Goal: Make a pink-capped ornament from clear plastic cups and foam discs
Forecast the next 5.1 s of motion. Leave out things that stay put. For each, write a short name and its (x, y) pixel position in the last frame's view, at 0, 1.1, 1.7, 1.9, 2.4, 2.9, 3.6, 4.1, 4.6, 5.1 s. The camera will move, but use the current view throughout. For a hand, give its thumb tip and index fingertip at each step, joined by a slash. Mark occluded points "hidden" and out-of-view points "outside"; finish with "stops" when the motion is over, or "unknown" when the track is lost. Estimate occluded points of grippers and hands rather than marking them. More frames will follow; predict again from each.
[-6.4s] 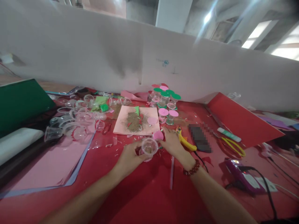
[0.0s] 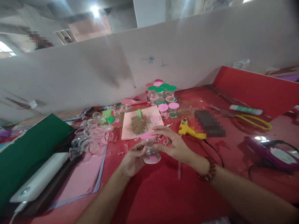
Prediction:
clear plastic cup hourglass body: (151, 152) (149, 147) (149, 150) (151, 148) (149, 148) (149, 147) (151, 151) (148, 147) (147, 146) (151, 152)
pink foam disc: (149, 135) (149, 136) (150, 138) (151, 139) (149, 137) (150, 137) (152, 141) (146, 134) (145, 133) (150, 135)
left hand: (148, 149)/(152, 143) (152, 146)/(149, 135) (154, 148)/(153, 139) (154, 148)/(151, 138) (151, 147)/(151, 142) (151, 146)/(148, 136) (154, 150)/(153, 141) (148, 143)/(145, 130) (145, 142)/(148, 136) (148, 145)/(155, 140)
right hand: (154, 146)/(151, 135) (168, 128)/(169, 135) (154, 149)/(147, 144) (161, 138)/(159, 145) (155, 146)/(146, 142) (163, 133)/(157, 133) (157, 142)/(148, 137) (167, 126)/(164, 130) (162, 132)/(160, 133) (159, 137)/(156, 138)

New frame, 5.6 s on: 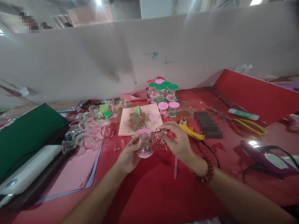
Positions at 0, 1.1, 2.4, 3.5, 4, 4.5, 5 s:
clear plastic cup hourglass body: (145, 145) (149, 149) hidden (154, 152) stops
pink foam disc: (144, 131) (150, 142) hidden (154, 142) stops
left hand: (145, 142)/(145, 137) (148, 145)/(153, 137) unknown
right hand: (160, 133)/(159, 133) (157, 140)/(152, 144) (159, 136)/(154, 135) (162, 131)/(161, 125) (160, 139)/(156, 140) (165, 132)/(163, 136) (168, 126)/(166, 133)

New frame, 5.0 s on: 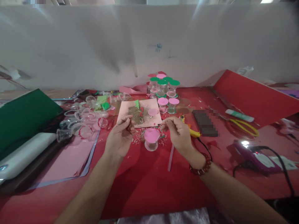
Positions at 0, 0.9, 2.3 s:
left hand: (130, 121)/(130, 117) (141, 124)/(142, 128) (153, 148)/(154, 143)
right hand: (167, 120)/(164, 127) (161, 123)/(159, 128) (154, 140)/(150, 142)

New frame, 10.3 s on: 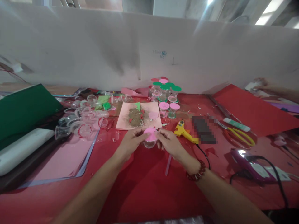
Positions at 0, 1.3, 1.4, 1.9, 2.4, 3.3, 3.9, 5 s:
clear plastic cup hourglass body: (149, 144) (150, 149) (150, 149) (150, 153) (151, 151) (145, 145) (153, 145) (152, 146)
pink foam disc: (150, 134) (153, 139) (153, 139) (152, 144) (154, 141) (148, 129) (153, 129) (152, 132)
left hand: (152, 134)/(152, 135) (151, 133)/(151, 139) (152, 134)/(153, 138) (152, 135)/(148, 143) (152, 134)/(151, 141) (149, 129)/(151, 131) (149, 130)/(154, 131) (146, 130)/(145, 134)
right hand: (153, 133)/(157, 141) (154, 133)/(158, 142) (155, 133)/(158, 141) (154, 134)/(159, 142) (156, 132)/(160, 141) (155, 136)/(152, 131) (158, 132)/(155, 132) (157, 134)/(155, 134)

